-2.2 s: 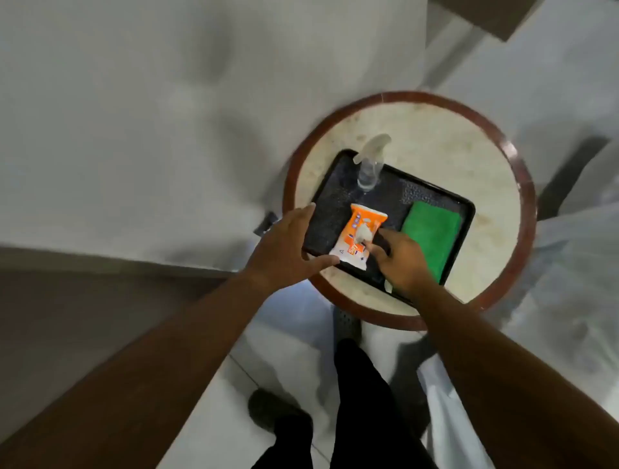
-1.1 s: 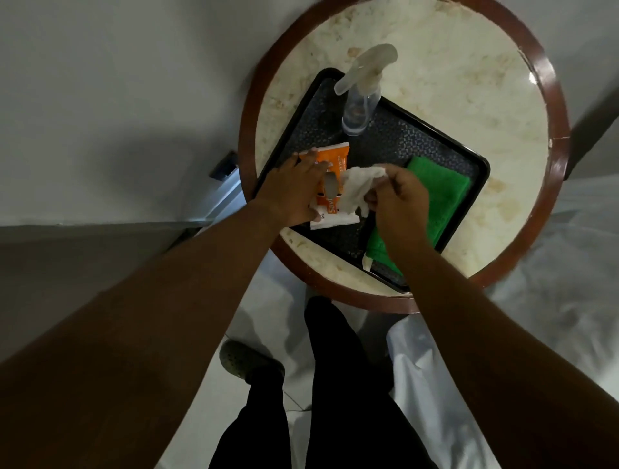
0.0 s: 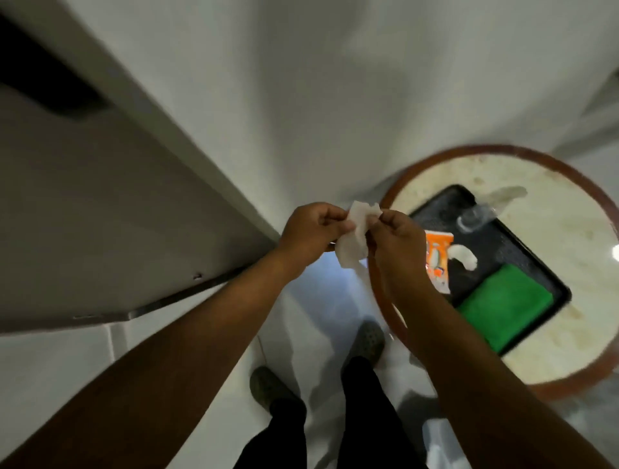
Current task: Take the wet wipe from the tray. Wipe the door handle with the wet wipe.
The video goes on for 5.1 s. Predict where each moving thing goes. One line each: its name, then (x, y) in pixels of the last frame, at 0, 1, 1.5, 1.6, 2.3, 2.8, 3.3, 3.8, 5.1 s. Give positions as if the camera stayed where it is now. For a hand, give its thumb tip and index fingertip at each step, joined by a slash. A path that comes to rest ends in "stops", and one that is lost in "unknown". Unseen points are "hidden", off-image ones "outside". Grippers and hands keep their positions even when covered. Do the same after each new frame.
white wet wipe: (356, 233) outside outside outside outside outside outside outside outside
left hand: (351, 223)/(349, 220) outside outside outside outside unknown
right hand: (371, 222)/(364, 218) outside outside outside outside outside outside outside outside

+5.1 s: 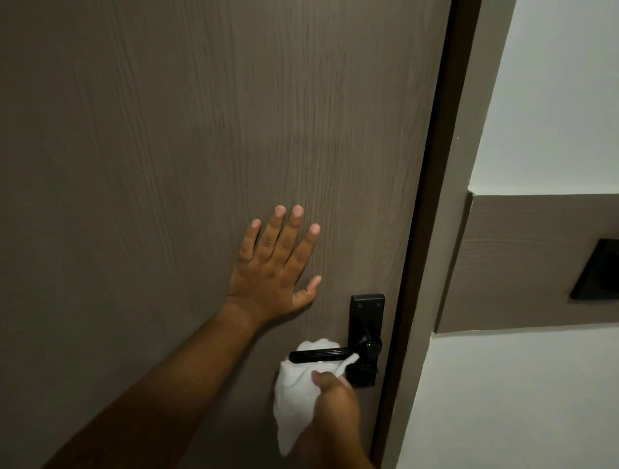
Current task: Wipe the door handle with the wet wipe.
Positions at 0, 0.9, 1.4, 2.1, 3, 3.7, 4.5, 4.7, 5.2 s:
white wet wipe: (305, 389) (351, 347) (348, 343) (316, 361) (358, 354) (317, 379) (305, 357) (231, 440) (322, 433)
left hand: (318, 270)/(310, 220) (318, 271)/(310, 220) (318, 273)/(310, 226) (309, 259)/(285, 192) (307, 260)/(284, 195) (307, 257)/(284, 193) (306, 257)/(285, 194) (304, 258)/(284, 197) (326, 435)/(325, 406)
right hand: (342, 379)/(324, 390) (321, 372)/(352, 336) (297, 380)/(344, 329) (259, 402)/(294, 341) (317, 372)/(348, 330) (321, 381)/(322, 369) (264, 418)/(272, 361) (237, 414)/(237, 414) (339, 396)/(335, 383)

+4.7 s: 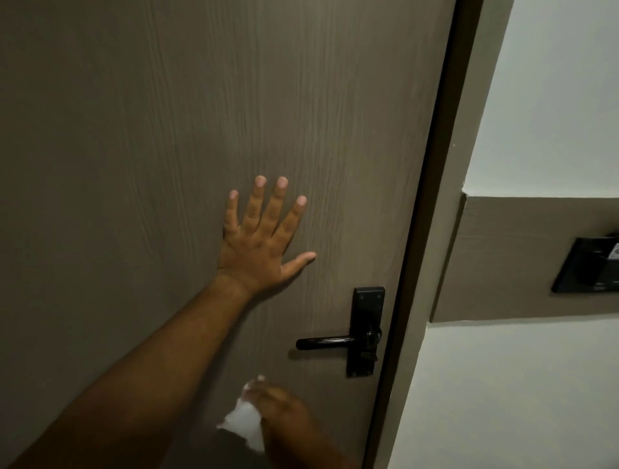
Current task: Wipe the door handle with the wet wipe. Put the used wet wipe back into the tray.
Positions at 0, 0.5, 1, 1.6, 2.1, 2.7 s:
white wet wipe: (244, 418) (330, 406) (382, 434) outside outside outside
left hand: (312, 252)/(296, 195) (335, 406)/(332, 384) (357, 389)/(373, 389) outside outside outside
right hand: (250, 393)/(247, 396) (345, 374)/(342, 362) (416, 427)/(397, 424) outside outside outside

